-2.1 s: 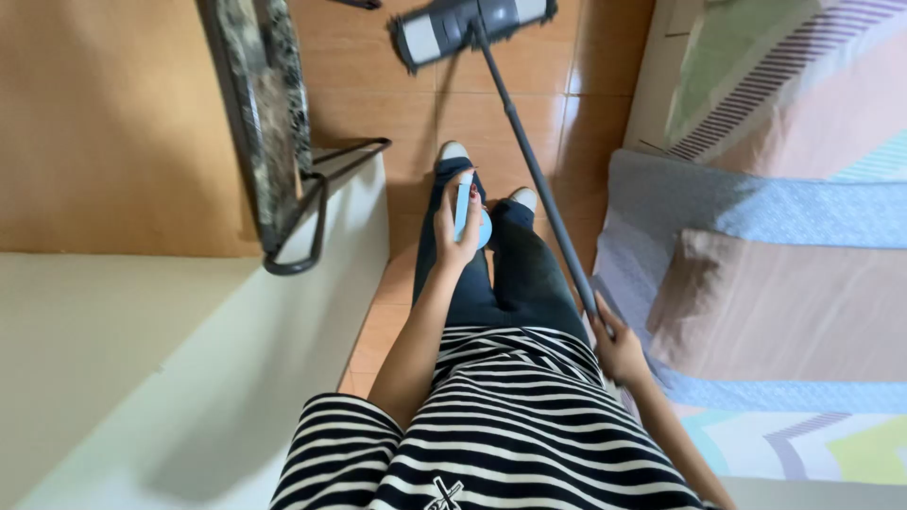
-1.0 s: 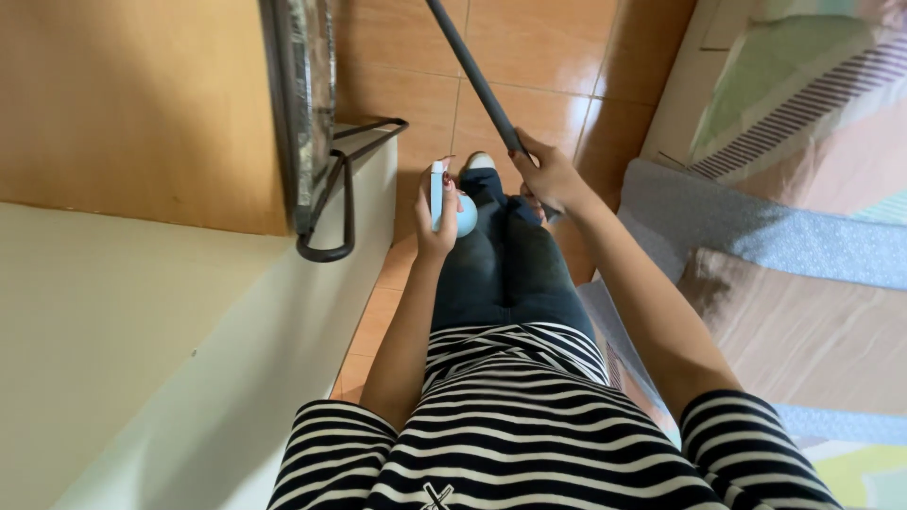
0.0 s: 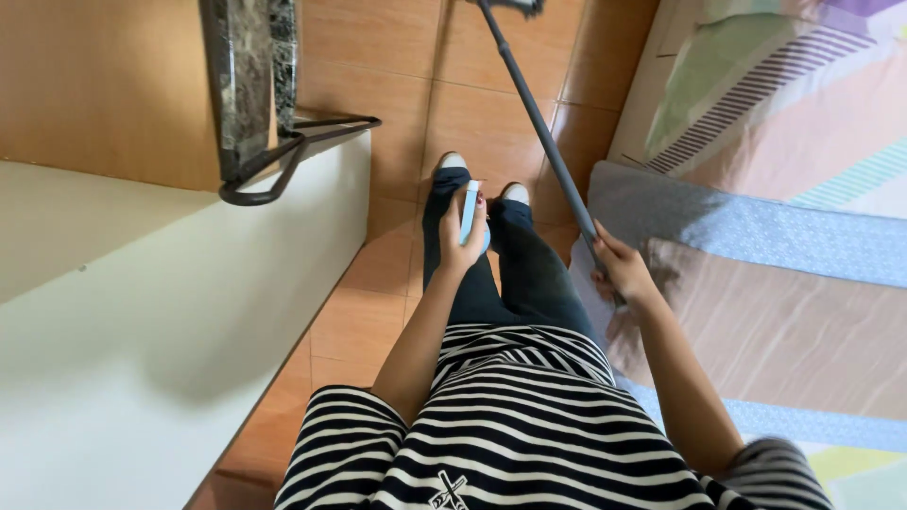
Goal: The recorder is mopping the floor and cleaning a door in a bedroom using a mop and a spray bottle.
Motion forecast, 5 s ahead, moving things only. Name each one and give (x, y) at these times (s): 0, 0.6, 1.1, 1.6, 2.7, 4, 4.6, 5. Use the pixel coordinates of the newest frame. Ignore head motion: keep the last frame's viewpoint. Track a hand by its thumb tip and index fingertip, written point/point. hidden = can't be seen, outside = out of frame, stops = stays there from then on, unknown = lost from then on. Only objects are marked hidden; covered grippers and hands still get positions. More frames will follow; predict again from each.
gray flat mop with long handle: (527, 99) (577, 128) (575, 93) (567, 225) (349, 141) (412, 146) (351, 105) (473, 178)
light blue spray bottle: (473, 222) (519, 241) (460, 230) (507, 254) (377, 251) (428, 243) (378, 233) (425, 201)
left hand: (480, 201)/(480, 185) (530, 221)/(530, 205) (464, 206)/(459, 188) (520, 238)/(518, 224) (370, 225)/(367, 211) (429, 221)/(427, 204) (377, 209)/(376, 194) (435, 181)/(433, 162)
right hand: (597, 244)/(595, 226) (619, 285)/(619, 264) (586, 153)/(589, 133) (646, 377)/(642, 349) (409, 207)/(401, 183) (483, 275)/(484, 237) (427, 206)/(424, 183) (555, 346)/(552, 319)

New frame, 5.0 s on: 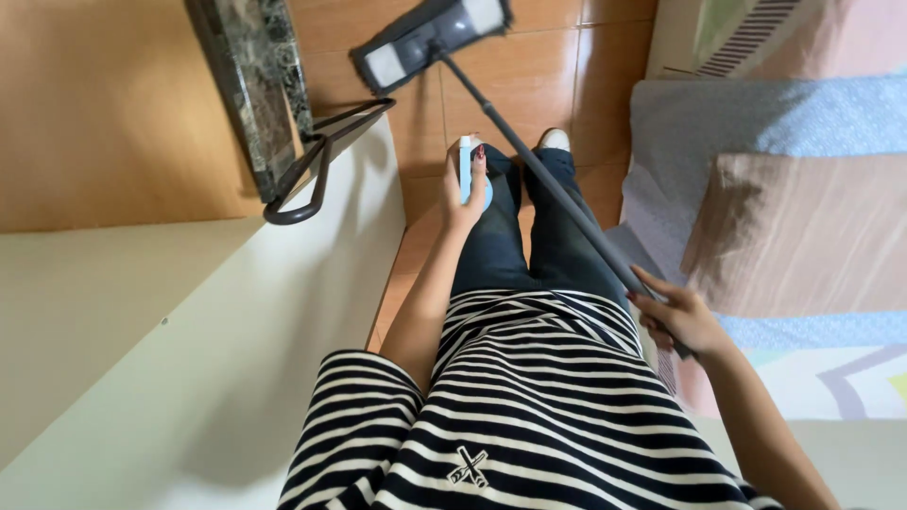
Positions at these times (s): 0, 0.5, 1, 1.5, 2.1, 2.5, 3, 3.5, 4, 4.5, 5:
gray flat mop with long handle: (516, 142) (621, 136) (625, 27) (633, 125) (624, 253) (607, 159) (583, 157) (560, 265) (555, 172) (545, 195) (577, 301)
light blue spray bottle: (473, 180) (506, 182) (473, 204) (512, 254) (549, 320) (466, 306) (448, 304) (502, 299) (476, 307) (455, 332) (516, 370)
left hand: (480, 157)/(473, 137) (515, 151)/(512, 136) (477, 174)/(472, 159) (518, 224)/(515, 207) (543, 294)/(545, 273) (453, 281)/(453, 264) (433, 279)/(434, 263) (500, 273)/(501, 255) (466, 281)/(468, 264) (435, 310)/(436, 293) (503, 348)/(507, 330)
right hand: (639, 301)/(629, 273) (654, 316)/(652, 289) (612, 84)/(616, 62) (633, 241)/(642, 218) (649, 407)/(652, 380) (606, 218)/(615, 195) (584, 221)/(589, 198) (589, 443)/(593, 420) (560, 270)/(568, 245) (546, 259)/(554, 235) (605, 435)/(612, 412)

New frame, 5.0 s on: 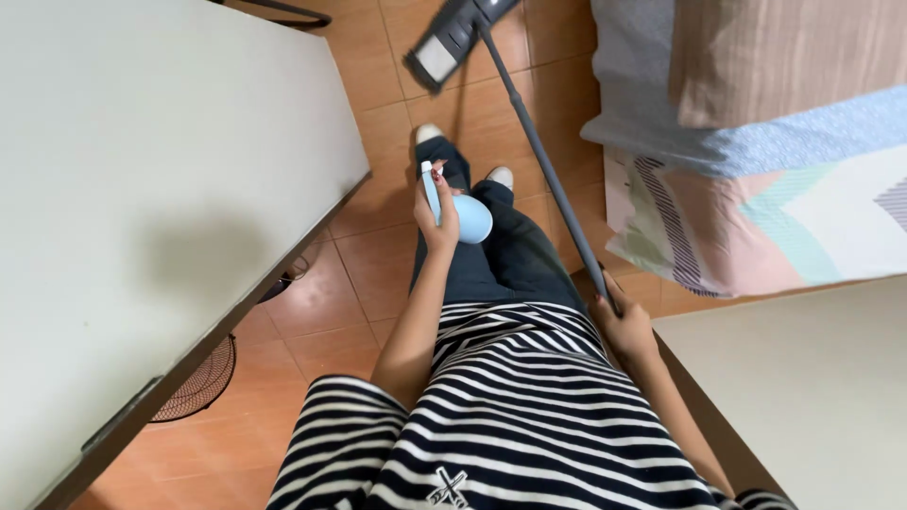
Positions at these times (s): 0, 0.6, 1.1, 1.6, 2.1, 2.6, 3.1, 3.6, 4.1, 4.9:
gray flat mop with long handle: (531, 133) (558, 256) (552, 246) (548, 260) (559, 313) (579, 315) (599, 315) (590, 333) (555, 317) (541, 164)
light blue spray bottle: (462, 213) (446, 223) (371, 261) (403, 251) (466, 249) (471, 263) (420, 295) (424, 319) (447, 307) (447, 313)
left hand: (436, 175)/(442, 162) (450, 161)/(452, 164) (370, 189)/(379, 215) (431, 192)/(428, 216) (508, 187)/(485, 206) (511, 220)/(487, 235) (456, 259)/(441, 269) (428, 267)/(421, 281) (441, 265)/(442, 261) (452, 289)/(454, 278)
right hand: (600, 300)/(605, 273) (592, 429)/(597, 415) (592, 425)/(598, 406) (572, 437)/(579, 418) (563, 481)/(568, 467) (599, 488)/(600, 467) (654, 456)/(658, 429) (629, 474)/(637, 444) (572, 476)/(588, 441) (541, 226)/(543, 210)

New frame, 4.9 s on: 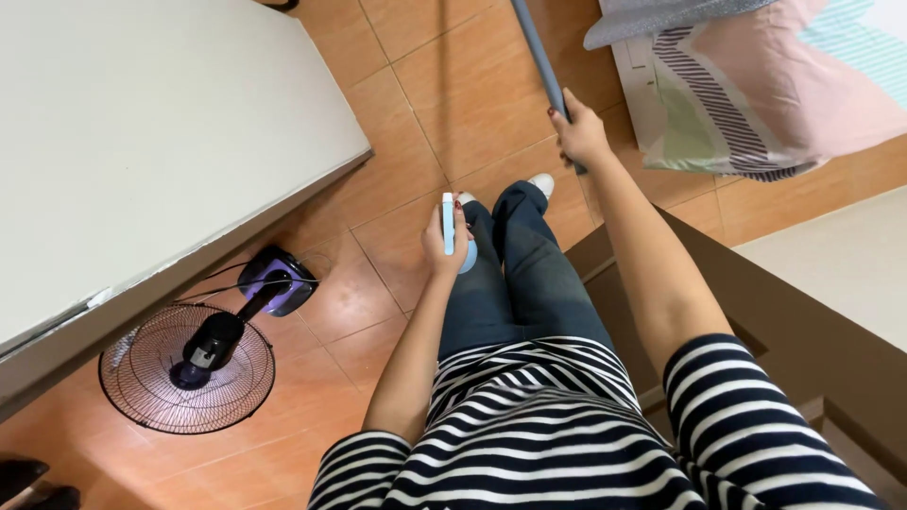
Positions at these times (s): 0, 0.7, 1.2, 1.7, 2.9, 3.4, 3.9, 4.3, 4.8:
gray flat mop with long handle: (533, 37) (589, 205) (584, 234) (469, 92) (466, 162) (430, 83) (520, 127) (535, 147) (442, 86)
light blue spray bottle: (458, 238) (524, 222) (503, 244) (420, 255) (471, 297) (454, 301) (483, 282) (528, 261) (513, 272)
left hand: (458, 207)/(459, 196) (542, 204)/(544, 191) (517, 214)/(521, 201) (414, 222)/(417, 212) (455, 266)/(453, 253) (439, 276)/(434, 262) (473, 251)/(469, 239) (522, 228)/(519, 216) (501, 244)/(497, 231)
right hand: (550, 116)/(549, 100) (628, 394)/(635, 364) (644, 433)/(648, 381) (526, 188)/(515, 143) (602, 274)/(596, 236) (475, 145)/(469, 110) (675, 262)/(667, 228) (691, 272)/(676, 236) (543, 173)/(529, 137)

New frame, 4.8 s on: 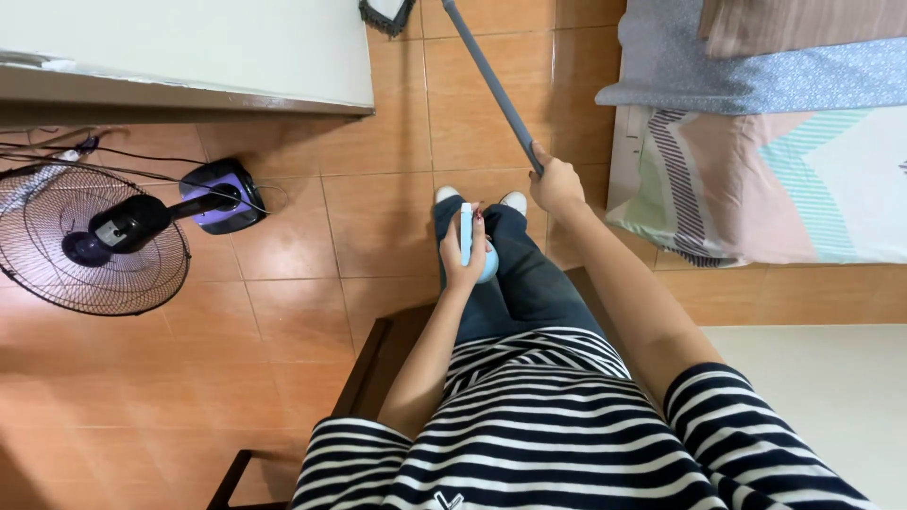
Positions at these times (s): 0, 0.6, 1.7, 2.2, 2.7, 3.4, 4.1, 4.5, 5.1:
gray flat mop with long handle: (479, 60) (515, 137) (582, 227) (593, 307) (524, 278) (676, 253) (653, 277) (646, 272) (643, 263)
light blue spray bottle: (478, 248) (454, 249) (527, 369) (543, 404) (559, 415) (637, 382) (629, 393) (635, 381) (647, 370)
left hand: (478, 217)/(478, 206) (457, 217)/(457, 204) (481, 366)/(477, 348) (498, 400)/(497, 385) (511, 412)/(509, 394) (568, 387)/(579, 366) (567, 391)/(581, 377) (580, 367)/(596, 356) (588, 351)/(605, 343)
right hand: (534, 176)/(535, 140) (591, 291)/(597, 262) (727, 316)/(712, 290) (777, 377)/(755, 345) (639, 302)/(621, 282) (906, 300)/(878, 273) (865, 333)/(842, 296) (862, 332)/(841, 295) (871, 320)/(848, 290)

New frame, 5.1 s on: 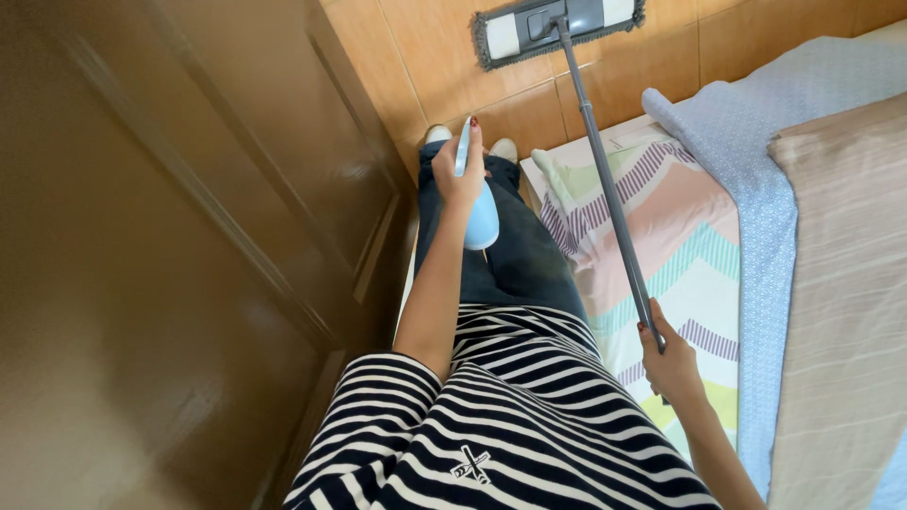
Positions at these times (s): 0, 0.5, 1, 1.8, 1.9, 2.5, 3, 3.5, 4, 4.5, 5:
gray flat mop with long handle: (595, 142) (597, 149) (596, 158) (585, 169) (585, 146) outside (528, 111) (496, 107) (409, 24) (455, 167) (384, 59)
light blue spray bottle: (478, 205) (452, 221) (448, 240) (449, 245) (448, 244) (461, 247) (458, 254) (458, 266) (459, 282) (452, 307) (446, 311)
left hand: (474, 125)/(481, 149) (408, 152)/(431, 167) (396, 182)/(424, 196) (394, 194)/(421, 193) (396, 191)/(423, 191) (421, 194)/(440, 192) (408, 208)/(431, 201) (402, 227)/(426, 218) (405, 246)/(428, 235) (408, 264)/(428, 254) (401, 272)/(419, 259)
right hand: (644, 330)/(650, 307) (651, 328)/(661, 302) (655, 333)/(663, 303) (646, 342)/(661, 311) (664, 326)/(670, 291) (555, 77)/(556, 58) (619, 267)/(619, 241) (594, 245)/(592, 220) (477, 137)/(480, 131) (541, 309)/(542, 274) (442, 154)/(440, 133)

